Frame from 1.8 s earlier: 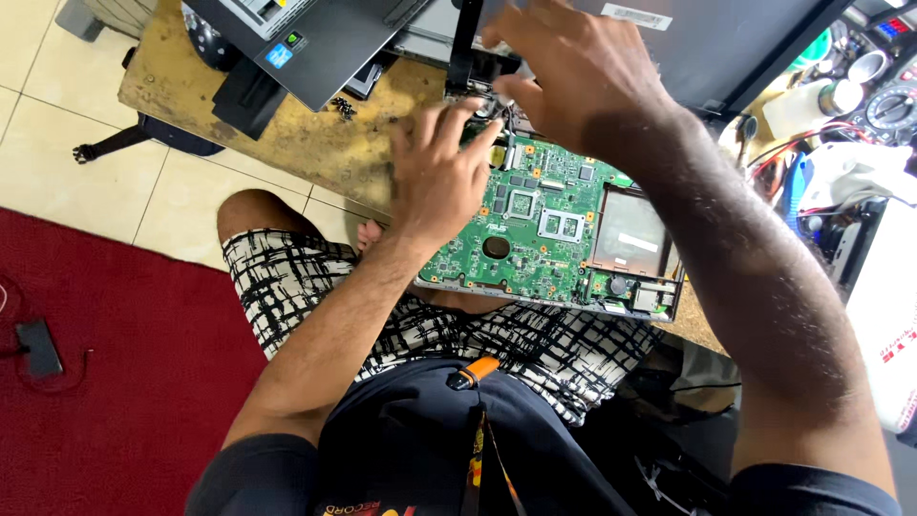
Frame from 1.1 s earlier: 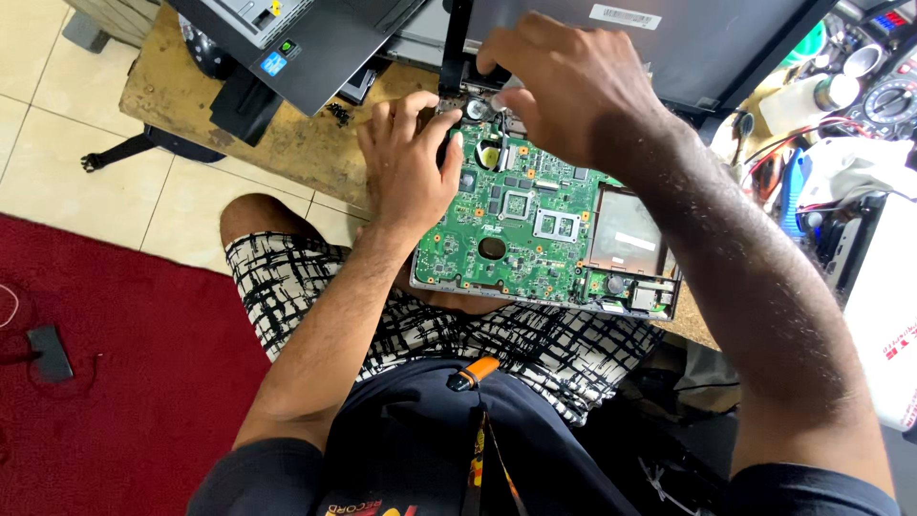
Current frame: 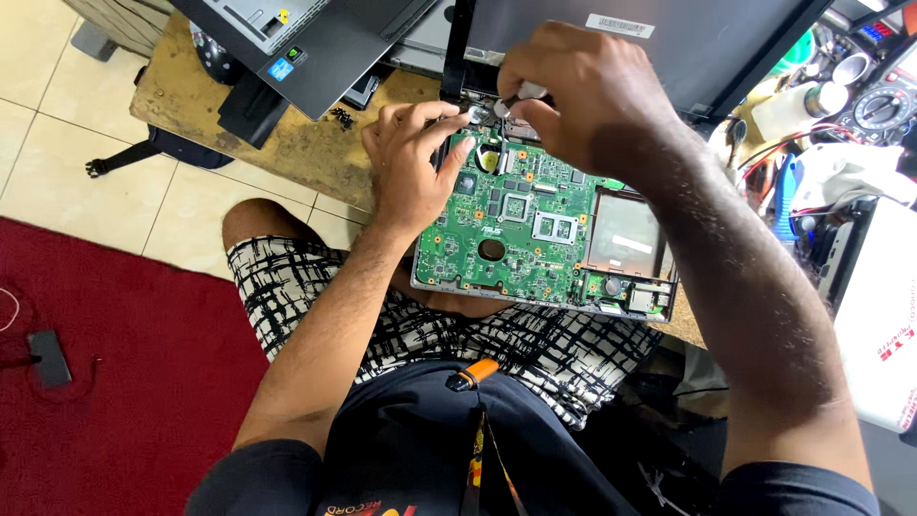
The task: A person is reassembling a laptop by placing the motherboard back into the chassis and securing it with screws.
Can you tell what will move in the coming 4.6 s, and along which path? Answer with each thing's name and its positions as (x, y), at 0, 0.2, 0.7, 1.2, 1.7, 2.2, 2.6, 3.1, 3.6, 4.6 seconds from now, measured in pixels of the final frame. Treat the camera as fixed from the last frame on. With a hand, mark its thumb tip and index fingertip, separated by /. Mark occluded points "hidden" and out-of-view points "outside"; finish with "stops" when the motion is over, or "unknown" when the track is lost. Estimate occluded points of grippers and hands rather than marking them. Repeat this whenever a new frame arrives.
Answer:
silver and black precision screwdriver: (524, 92) (536, 83) (518, 117) (583, 87) (556, 136) (552, 138) (558, 139) (549, 128) (508, 146) (510, 144)
left hand: (476, 139)/(468, 119) (476, 131)/(467, 120) (470, 135)/(456, 124) (453, 128)/(455, 134) (451, 123)/(456, 126) (454, 124)/(459, 131) (461, 126)/(463, 127) (460, 125)/(461, 123) (446, 122)/(452, 124) (451, 124)/(453, 129)
right hand: (519, 109)/(511, 93) (513, 105)/(521, 77) (497, 133)/(504, 102) (597, 58)/(576, 81) (561, 139)/(540, 119) (542, 135)/(535, 123) (556, 139)/(537, 128) (557, 127)/(548, 120) (507, 107)/(500, 117) (521, 100)/(493, 121)

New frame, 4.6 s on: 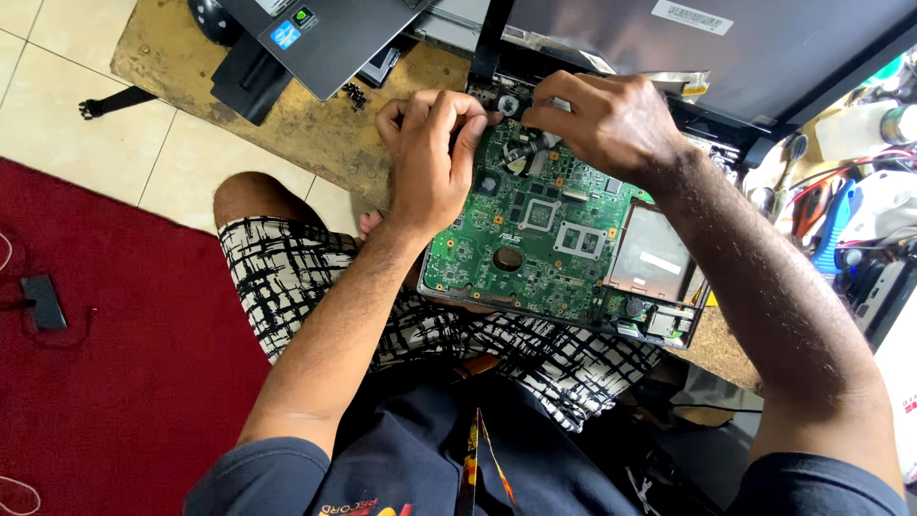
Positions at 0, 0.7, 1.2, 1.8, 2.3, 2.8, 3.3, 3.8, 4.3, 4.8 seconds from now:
silver and black precision screwdriver: (543, 140) (562, 154) (566, 154) (558, 137) (553, 132) (558, 124) (548, 129) (544, 134) (635, 175) (631, 256)
left hand: (480, 116)/(481, 120) (481, 120)/(483, 122) (482, 118)/(485, 121) (483, 118)/(485, 121) (484, 118)/(489, 118) (484, 116)/(483, 119) (478, 112)/(478, 112) (434, 108)/(440, 99) (422, 128)/(406, 129) (472, 144)/(468, 143)
right hand: (561, 91)/(527, 112) (563, 138)/(528, 126) (580, 121)/(531, 127) (548, 146)/(531, 124) (537, 143)/(523, 120) (544, 137)/(538, 115) (552, 138)/(538, 115) (534, 143)/(532, 120) (600, 184)/(615, 172) (594, 244)/(599, 235)

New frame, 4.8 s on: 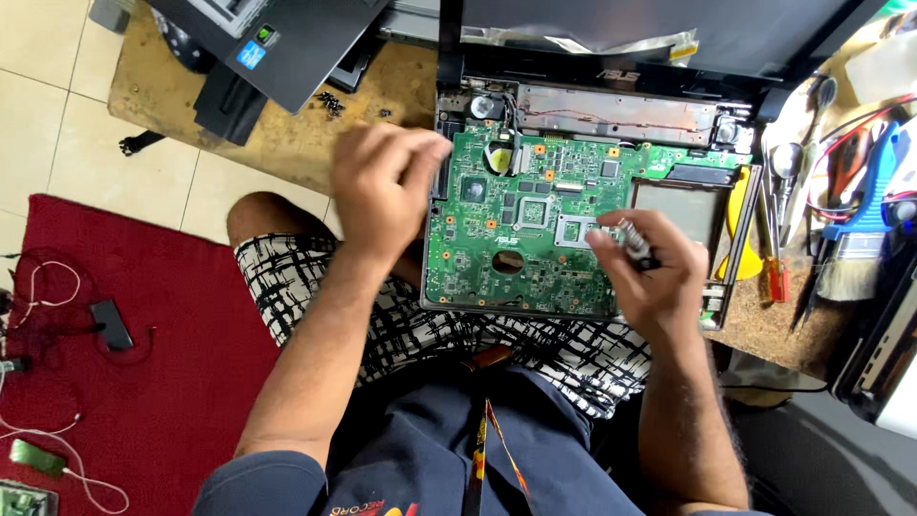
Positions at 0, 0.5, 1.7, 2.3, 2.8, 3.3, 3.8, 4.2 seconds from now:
silver and black precision screwdriver: (633, 242) (583, 215) (543, 166) (537, 165) (553, 170) (549, 189) (556, 180) (555, 176)
left hand: (448, 143)/(443, 142) (517, 167)/(506, 172) (511, 195)/(517, 181) (511, 194)/(508, 191) (496, 182)/(491, 167) (490, 137)/(493, 127) stops
right hand: (591, 232)/(597, 222) (568, 198)/(566, 186) (554, 172)/(524, 143) (559, 170)/(519, 142) (556, 173)/(513, 131) (561, 185)/(514, 131) stops

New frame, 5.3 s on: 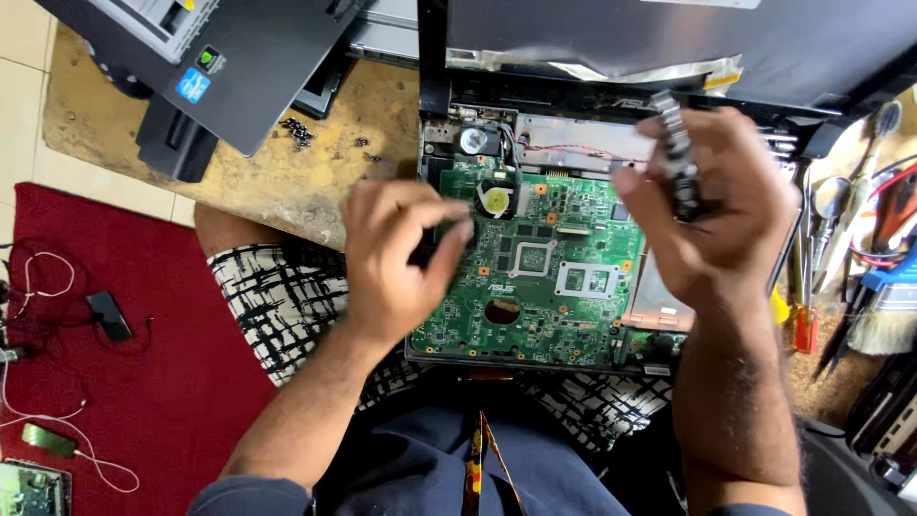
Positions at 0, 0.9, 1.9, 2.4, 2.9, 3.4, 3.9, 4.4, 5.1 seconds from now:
silver and black precision screwdriver: (676, 152) (592, 298) (615, 333) (608, 333) (596, 332) (594, 333) (601, 321) (556, 144) (530, 126)
left hand: (472, 222)/(459, 209) (361, 176)/(352, 168) (494, 291)/(501, 288) (486, 297)/(494, 288) (480, 292)/(491, 285) (480, 286)/(491, 280) (489, 276)/(493, 269) (489, 166)/(490, 132) (479, 165)/(487, 134)
right hand: (628, 160)/(639, 142) (596, 329)/(604, 298) (632, 348)/(676, 360) (624, 343)/(667, 355) (614, 352)/(658, 359) (605, 350)/(645, 357) (606, 329)/(643, 327) (527, 155)/(534, 157) (509, 134)/(508, 127)

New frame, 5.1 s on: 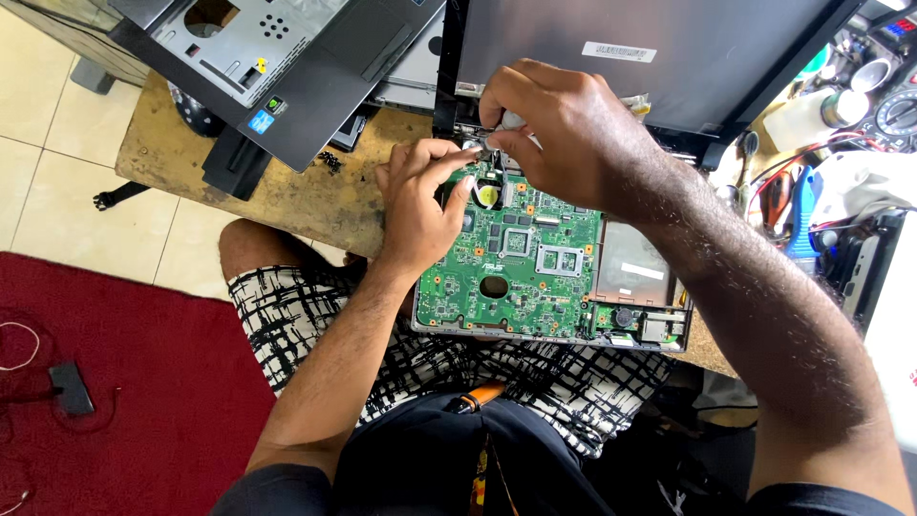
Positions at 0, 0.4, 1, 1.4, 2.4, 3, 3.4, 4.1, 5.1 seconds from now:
silver and black precision screwdriver: (512, 125) (504, 129) hidden hidden (505, 135) (506, 145) hidden hidden (629, 188)
left hand: (469, 178)/(474, 155) (465, 179)/(475, 157) (458, 183)/(455, 159) (365, 183)/(362, 175) (382, 180)/(376, 175) (447, 197)/(446, 207) (463, 205)/(460, 204) (437, 201)/(437, 222) (481, 225)/(479, 219)
right hand: (497, 132)/(498, 124) (497, 140)/(492, 133) (470, 127)/(492, 117) (475, 128)/(481, 87) (504, 135)/(468, 74) (500, 141)/(455, 79) (486, 133)/(467, 80) (493, 135)/(472, 70) (581, 191)/(643, 165)

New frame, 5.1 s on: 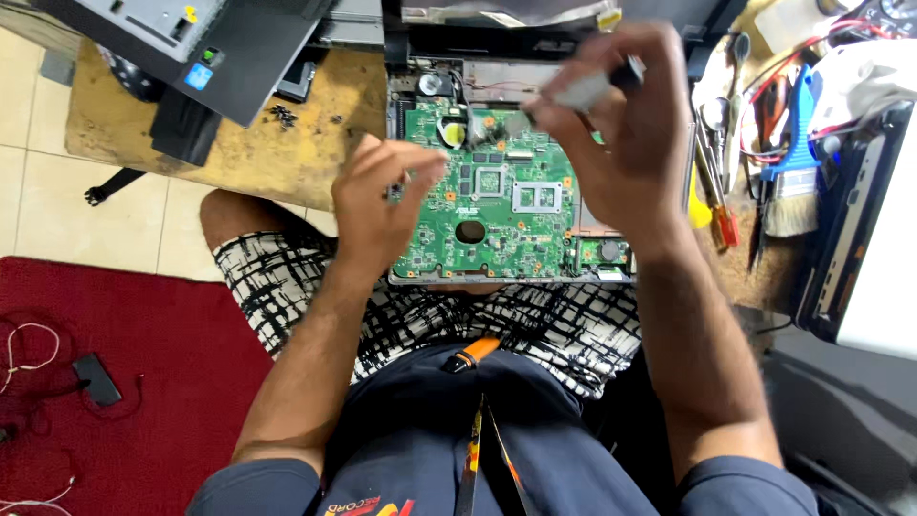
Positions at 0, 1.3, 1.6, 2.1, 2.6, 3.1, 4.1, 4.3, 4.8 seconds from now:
silver and black precision screwdriver: (580, 93) (621, 245) (608, 250) (605, 247) (615, 246) (614, 242) (617, 233) (629, 232) (613, 240)
left hand: (441, 164)/(441, 159) (559, 242)/(570, 231) (557, 240)/(571, 231) (556, 238)/(573, 233) (560, 243)/(575, 231) (522, 274)/(564, 227) (607, 277)/(598, 212) (616, 240)/(602, 217) (564, 260)/(570, 222)
right hand: (530, 105)/(591, 62) (608, 246)/(635, 243) (621, 251)/(617, 256) (617, 246)/(607, 249) (598, 250)/(617, 229) (594, 243)/(619, 225) (597, 240)/(614, 209) (605, 242)/(618, 193) (619, 246)/(600, 199)

